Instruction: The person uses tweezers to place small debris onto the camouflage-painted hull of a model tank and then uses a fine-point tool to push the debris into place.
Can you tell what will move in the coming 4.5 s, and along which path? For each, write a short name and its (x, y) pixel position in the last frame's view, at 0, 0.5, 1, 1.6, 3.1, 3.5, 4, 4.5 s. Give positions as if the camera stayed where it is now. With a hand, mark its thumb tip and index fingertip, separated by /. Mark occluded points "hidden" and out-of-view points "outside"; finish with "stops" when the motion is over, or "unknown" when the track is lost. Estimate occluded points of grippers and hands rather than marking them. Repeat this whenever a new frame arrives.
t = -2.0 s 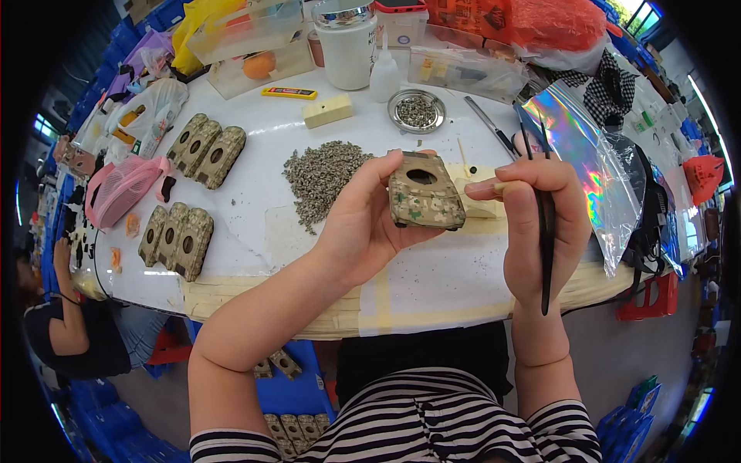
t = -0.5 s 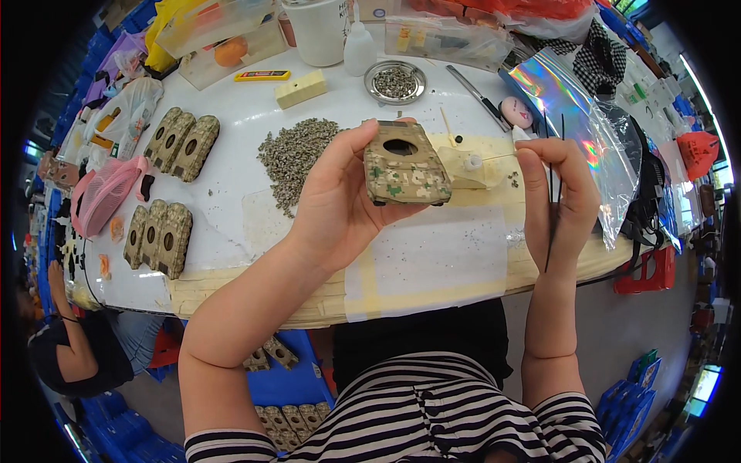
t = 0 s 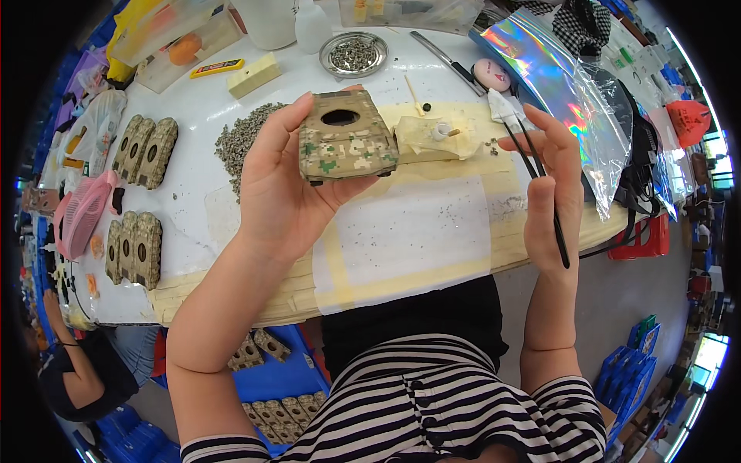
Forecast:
black tweezers: (544, 185) (530, 197) (524, 195) (518, 194) (517, 190) stops
right hand: (522, 164)/(522, 130) (499, 198)/(495, 199) (492, 197)/(489, 196) (485, 198)/(484, 198) (486, 192)/(487, 195) (485, 192)/(484, 194) (487, 193)/(485, 196) (492, 190)/(492, 193)

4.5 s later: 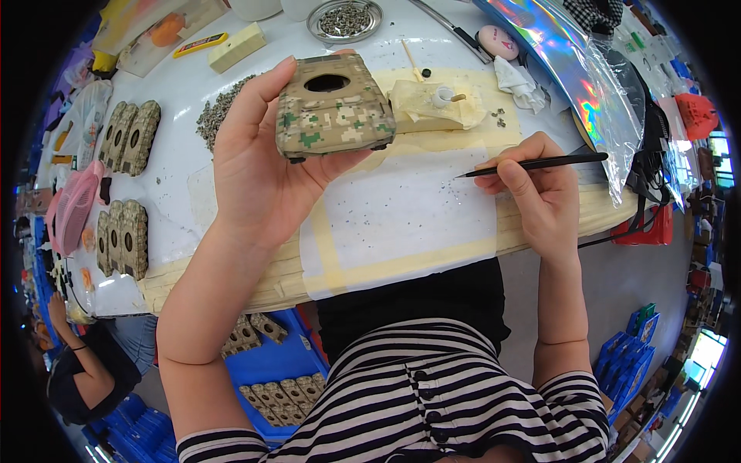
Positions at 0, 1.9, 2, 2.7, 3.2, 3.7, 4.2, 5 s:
camouflage model tank hull: (333, 104) (342, 108) (343, 108) (351, 108) stops
black tweezers: (530, 164) (582, 121) (591, 112) (507, 59) (505, 62) (506, 64) stops
left hand: (274, 69)/(348, 63) (285, 64)/(354, 55) stops
right hand: (500, 165)/(500, 168) (562, 111)/(555, 112) (560, 102)/(553, 102) (425, 69)/(427, 70) (424, 74)/(427, 70) (424, 74)/(430, 71) (433, 72)/(433, 71) (432, 71)/(433, 70)

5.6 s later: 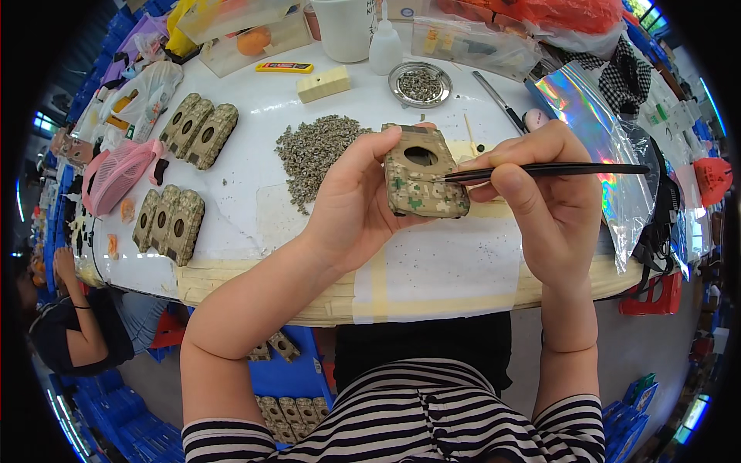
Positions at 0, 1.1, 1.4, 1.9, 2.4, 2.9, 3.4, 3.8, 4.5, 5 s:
camouflage model tank hull: (425, 171) (421, 167) (424, 168) (425, 170) (428, 175) (429, 176) (428, 175) (419, 174) (409, 168) (401, 173)
black tweezers: (543, 170) (549, 202) (552, 208) (590, 216) (556, 201) (565, 200) (573, 199) (568, 208) (568, 209) (556, 258)
fine needle tool with wooden handle: (508, 178) (508, 178) (510, 177) (551, 176) (510, 172) (525, 168) (538, 165) (534, 171) (506, 173) (506, 173)
left hand: (388, 125)/(435, 131) (385, 125)/(431, 127) (385, 126)/(433, 128) (385, 128)/(434, 129) (389, 127)/(439, 131) (390, 127)/(439, 131) (389, 126)/(439, 131) (386, 126)/(434, 129) (376, 122)/(426, 124) (376, 124)/(418, 127)
right hand: (499, 169)/(500, 163) (520, 179)/(527, 165) (519, 181)/(529, 174) (545, 181)/(555, 170) (522, 165)/(508, 159) unknown

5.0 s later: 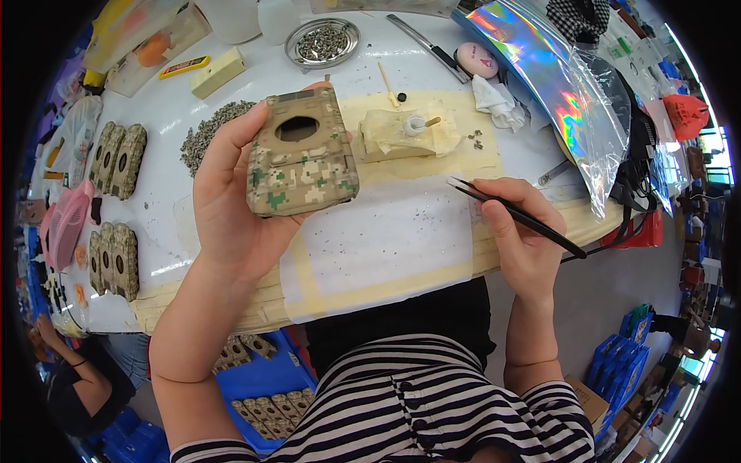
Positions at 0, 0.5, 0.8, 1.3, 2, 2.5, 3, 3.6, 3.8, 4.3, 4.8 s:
black tweezers: (518, 214) (522, 201) (520, 200) (523, 200) (522, 199) (521, 198) (521, 198) (520, 198) (520, 198) (540, 188) (530, 196)
right hand: (482, 200)/(483, 186) (486, 193)/(482, 182) (485, 192)/(481, 183) (488, 191)/(483, 183) (488, 190)/(483, 181) (487, 190)/(483, 181) (487, 190)/(483, 181) (485, 190)/(481, 180) (487, 189)/(482, 180) (509, 179)/(500, 173) (491, 176)/(489, 184)

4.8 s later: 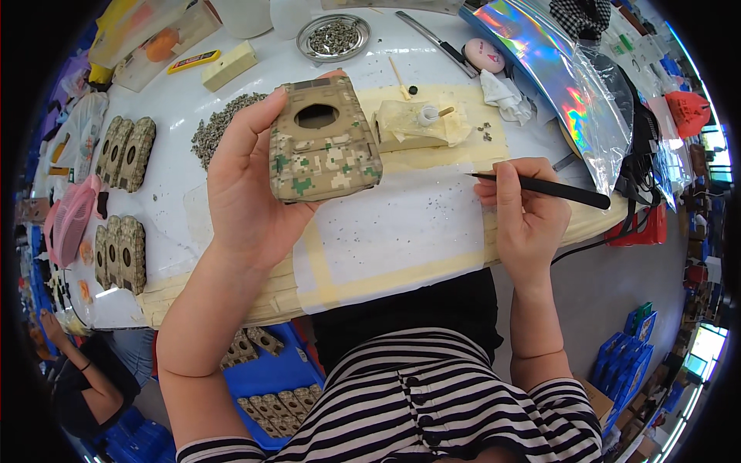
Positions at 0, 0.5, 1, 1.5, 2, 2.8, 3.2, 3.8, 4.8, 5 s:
camouflage model tank hull: (323, 138) (324, 138) (324, 139) (325, 140) (324, 140) (324, 139) (321, 155) stops
black tweezers: (538, 185) (533, 182) (532, 182) (529, 187) (527, 190) (524, 219) (505, 239) (499, 237) (515, 231) (509, 229)
right hand: (500, 166)/(498, 174) (491, 166)/(492, 170) (490, 166)/(492, 170) (487, 170)/(490, 171) (485, 172)/(488, 173) (482, 197)/(496, 176) (473, 213)/(481, 189) (466, 213)/(474, 189) (479, 206)/(487, 186) (475, 203)/(485, 182)

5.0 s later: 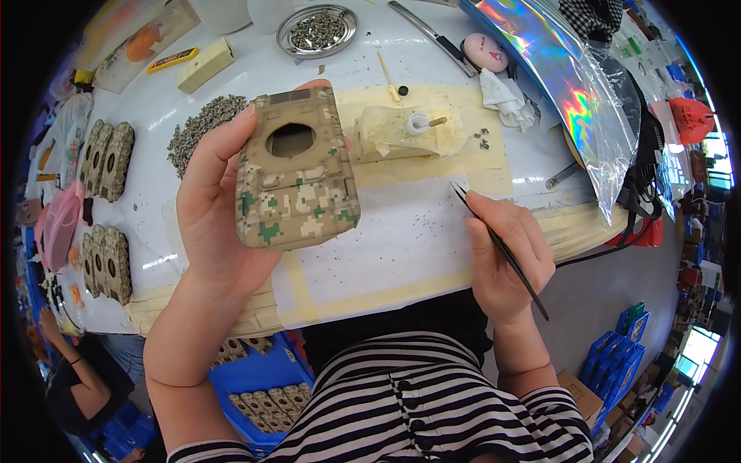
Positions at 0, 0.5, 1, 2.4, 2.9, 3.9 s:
camouflage model tank hull: (296, 167) (298, 166) (300, 166) (325, 210) stops
black tweezers: (502, 249) (500, 253) (521, 240) (471, 107) (487, 106) (472, 102)
left hand: (236, 105)/(309, 91) (235, 107)/(310, 91) (235, 108)/(306, 92) (328, 156)/(358, 166) (332, 150)/(360, 170) (350, 176)/(364, 174)
right hand: (467, 218)/(479, 197) (465, 220)/(474, 200) (484, 217)/(486, 202) (432, 107)/(397, 116) (470, 87)/(417, 104) (453, 85)/(404, 118)

